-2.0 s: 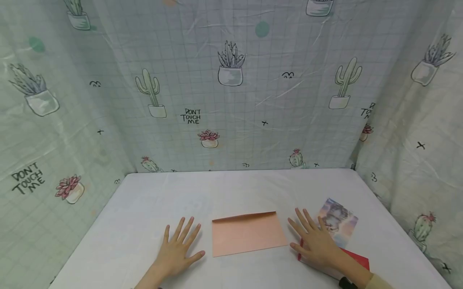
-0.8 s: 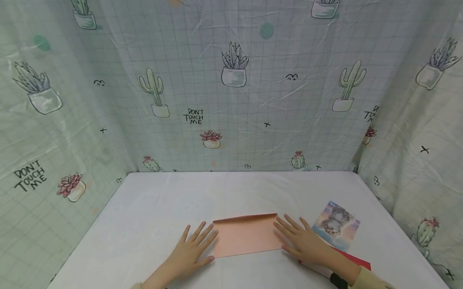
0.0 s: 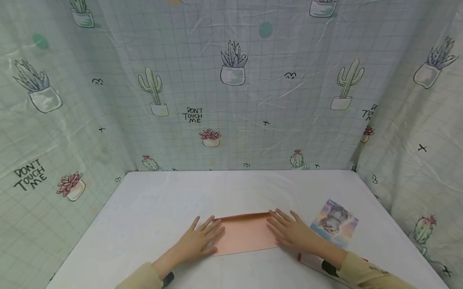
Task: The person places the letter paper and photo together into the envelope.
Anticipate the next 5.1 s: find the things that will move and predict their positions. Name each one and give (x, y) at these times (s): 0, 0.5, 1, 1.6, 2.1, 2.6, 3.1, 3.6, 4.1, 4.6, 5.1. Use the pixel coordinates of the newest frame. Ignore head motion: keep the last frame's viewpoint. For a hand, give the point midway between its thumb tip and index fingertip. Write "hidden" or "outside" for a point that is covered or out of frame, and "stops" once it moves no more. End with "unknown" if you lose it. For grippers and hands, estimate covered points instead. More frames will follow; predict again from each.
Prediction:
right hand: (270, 231) (266, 230) (266, 228) (264, 224) (262, 225) (261, 224) (262, 224) (262, 224) (264, 225) (265, 225) (276, 225)

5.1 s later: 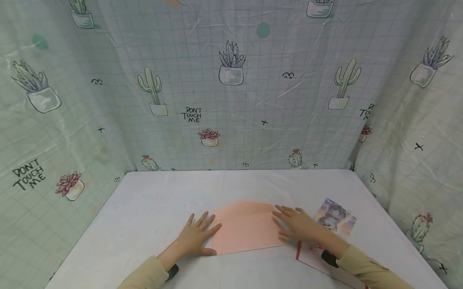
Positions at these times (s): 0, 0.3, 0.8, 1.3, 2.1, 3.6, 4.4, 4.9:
right hand: (275, 223) (284, 223) (296, 230) (313, 221) (332, 213) (331, 211) (332, 200) (335, 190)

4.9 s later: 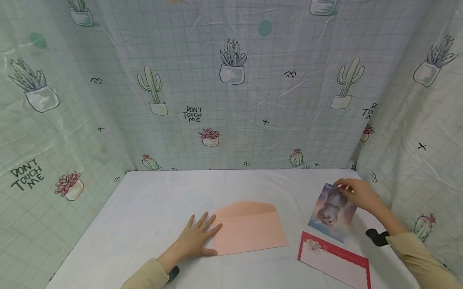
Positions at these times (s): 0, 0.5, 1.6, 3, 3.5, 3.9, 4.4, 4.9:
kitten photo: (333, 213) (322, 199) (287, 195) (282, 196) (277, 195) (274, 197) (271, 198) (265, 201)
right hand: (337, 190) (340, 186) (308, 186) (298, 182) (294, 181) (289, 182) (285, 184) (279, 187)

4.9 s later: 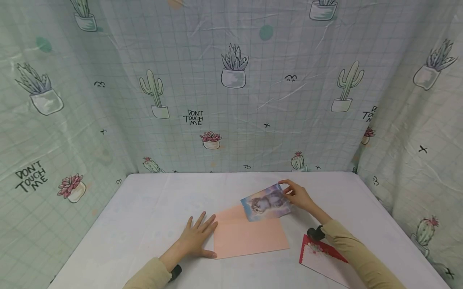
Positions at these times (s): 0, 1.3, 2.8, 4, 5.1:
kitten photo: (266, 204) (250, 210) (248, 216) (246, 219) (238, 220)
right hand: (280, 189) (264, 197) (263, 208) (262, 213) (242, 222)

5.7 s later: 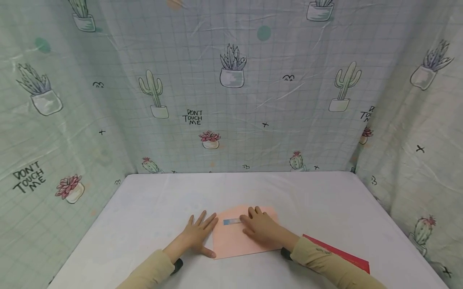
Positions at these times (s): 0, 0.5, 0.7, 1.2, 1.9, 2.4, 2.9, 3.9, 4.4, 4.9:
red-bordered letter paper: (337, 258) (337, 258) (337, 258) (337, 258) (337, 258) (337, 258) (337, 258) (331, 268) (331, 267) (330, 263)
right hand: (240, 227) (240, 230) (240, 230) (247, 231) (263, 224) (281, 233) (299, 242) (300, 257) stops

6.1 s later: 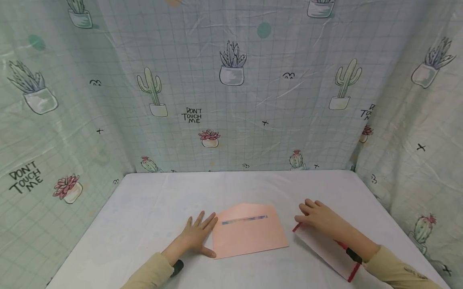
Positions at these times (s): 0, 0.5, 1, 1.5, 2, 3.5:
red-bordered letter paper: (329, 247) (319, 232) (292, 217) (271, 203) (278, 200) (281, 192)
right hand: (301, 223) (300, 208) (302, 195) (294, 195) (299, 192) (300, 178)

